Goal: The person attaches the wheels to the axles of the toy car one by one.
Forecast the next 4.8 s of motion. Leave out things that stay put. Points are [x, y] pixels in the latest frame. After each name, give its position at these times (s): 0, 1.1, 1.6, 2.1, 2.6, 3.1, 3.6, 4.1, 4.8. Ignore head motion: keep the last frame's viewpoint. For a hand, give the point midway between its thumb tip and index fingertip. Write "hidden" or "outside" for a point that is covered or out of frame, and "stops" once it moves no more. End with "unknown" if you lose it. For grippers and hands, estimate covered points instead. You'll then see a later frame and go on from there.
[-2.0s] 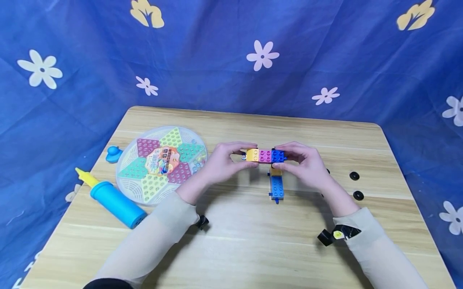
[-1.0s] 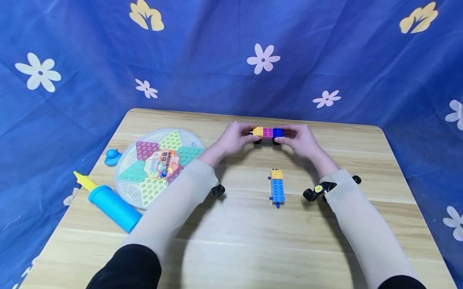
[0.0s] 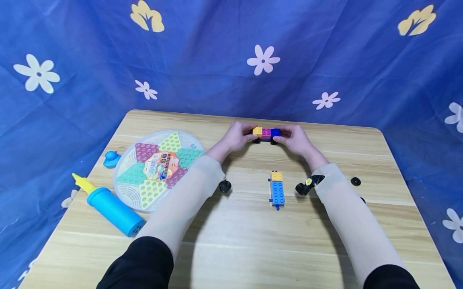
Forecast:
blue and yellow block car: [277, 189] [277, 189] [277, 189] [277, 189] [277, 189] [278, 190] [273, 178] [269, 174] [268, 171]
black toy wheel: hidden [328, 199] [328, 199] [328, 199] [328, 199] [328, 200] [329, 190] [317, 182] [295, 177]
left hand: [246, 130] [240, 134] [253, 162] [262, 181] [268, 189] [270, 191] [267, 181] [263, 179] [262, 176]
right hand: [262, 133] [281, 140] [297, 155] [308, 174] [314, 192] [312, 201] [314, 190] [302, 184] [283, 179]

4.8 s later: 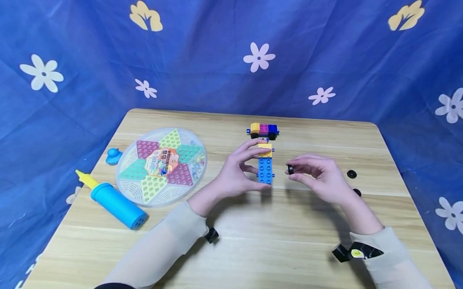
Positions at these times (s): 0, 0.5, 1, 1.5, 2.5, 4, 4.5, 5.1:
blue and yellow block car: [265, 165] [266, 161] [266, 161] [265, 162] [265, 160] [273, 157] [271, 154] [262, 156]
black toy wheel: [290, 169] [279, 170] [277, 171] [274, 172] [276, 170] [279, 174] [273, 173] [266, 171]
left hand: [258, 169] [259, 165] [258, 166] [258, 169] [259, 164] [258, 160] [258, 147] [254, 147]
right hand: [279, 172] [270, 173] [268, 173] [260, 176] [264, 175] [264, 170] [263, 169] [264, 166]

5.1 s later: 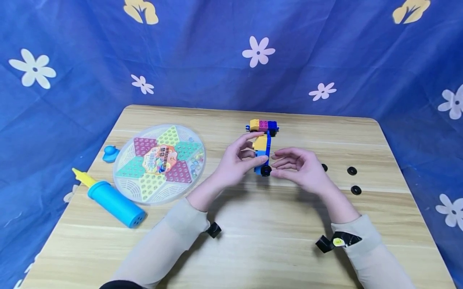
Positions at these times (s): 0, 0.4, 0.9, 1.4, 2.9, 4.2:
blue and yellow block car: [262, 154] [255, 154] [252, 156] [252, 158] [266, 164] [267, 170]
black toy wheel: [265, 170] [260, 171] [257, 171] [256, 173] [270, 180] [271, 185]
black toy wheel: [325, 167] [325, 167] [325, 167] [322, 167] [284, 155] [277, 161]
left hand: [253, 145] [247, 146] [245, 148] [244, 149] [259, 156] [260, 161]
right hand: [263, 164] [285, 158] [306, 165] [308, 167] [266, 156] [260, 162]

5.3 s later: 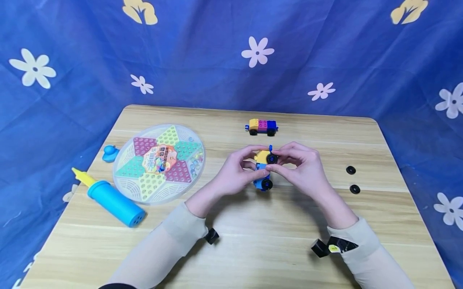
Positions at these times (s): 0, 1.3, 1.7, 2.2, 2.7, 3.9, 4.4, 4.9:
blue and yellow block car: [263, 169] [261, 166] [261, 168] [267, 157] [266, 153] [251, 156] [246, 152] [240, 148]
black toy wheel: [267, 185] hidden hidden hidden hidden [257, 141] [250, 138] [246, 133]
black toy wheel: [272, 159] hidden hidden hidden hidden [259, 163] [254, 160] [247, 154]
left hand: [257, 161] [252, 168] [251, 169] [247, 153] [246, 143] [241, 146] [235, 143] [230, 138]
right hand: [258, 161] [259, 165] [253, 169] [264, 163] [262, 165] [284, 160] [310, 153] [331, 165]

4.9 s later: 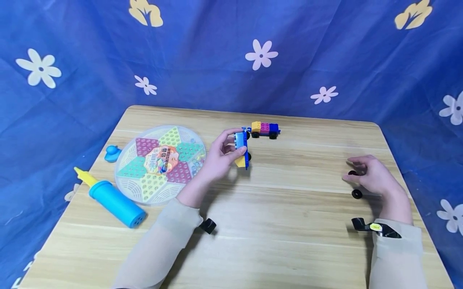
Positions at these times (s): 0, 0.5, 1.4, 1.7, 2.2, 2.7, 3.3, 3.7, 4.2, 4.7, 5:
blue and yellow block car: [242, 150] [248, 152] [257, 151] [259, 152] [262, 153] [262, 155] [261, 156] [260, 155] [254, 154] [245, 156] [243, 156]
black toy wheel: [248, 136] [255, 139] [263, 137] [266, 137] hidden hidden hidden hidden [260, 141] [251, 144] [251, 144]
black toy wheel: [250, 157] [255, 162] [264, 161] [267, 162] hidden hidden hidden hidden hidden hidden hidden
black toy wheel: [352, 173] [347, 166] [300, 155] [290, 158] [273, 167] [268, 170] [266, 170] [266, 168] [258, 168] [247, 170] [245, 170]
left hand: [233, 140] [239, 142] [247, 142] [250, 142] [255, 142] [256, 144] [254, 143] [253, 142] [246, 141] [237, 144] [236, 144]
right hand: [334, 168] [331, 164] [285, 156] [275, 161] [257, 169] [253, 174] [250, 173] [250, 172] [273, 162] [325, 174] [336, 190]

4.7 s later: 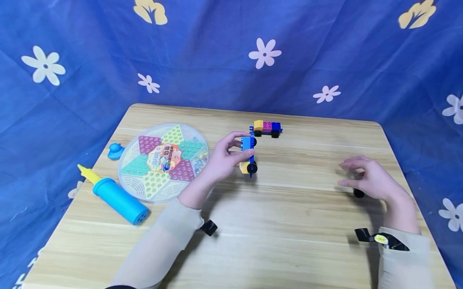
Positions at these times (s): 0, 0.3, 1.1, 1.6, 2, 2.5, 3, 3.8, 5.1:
blue and yellow block car: [248, 155] [247, 155] [248, 157] [252, 159] [254, 159] [255, 160] [259, 162] stops
black toy wheel: [255, 142] [254, 142] [256, 144] [260, 146] [262, 146] [263, 147] [266, 149] hidden hidden
black toy wheel: [252, 168] [250, 169] [251, 171] [255, 172] [257, 172] [260, 173] [263, 176] stops
black toy wheel: [359, 193] [359, 193] [354, 181] [334, 171] [319, 163] [295, 157] [277, 151] [266, 154] [270, 155]
left hand: [240, 143] [239, 143] [240, 145] [244, 146] [247, 146] [249, 147] [251, 150] [254, 156] [253, 154]
right hand: [328, 173] [338, 189] [337, 181] [318, 172] [302, 164] [278, 158] [261, 153] [251, 156] [254, 157]

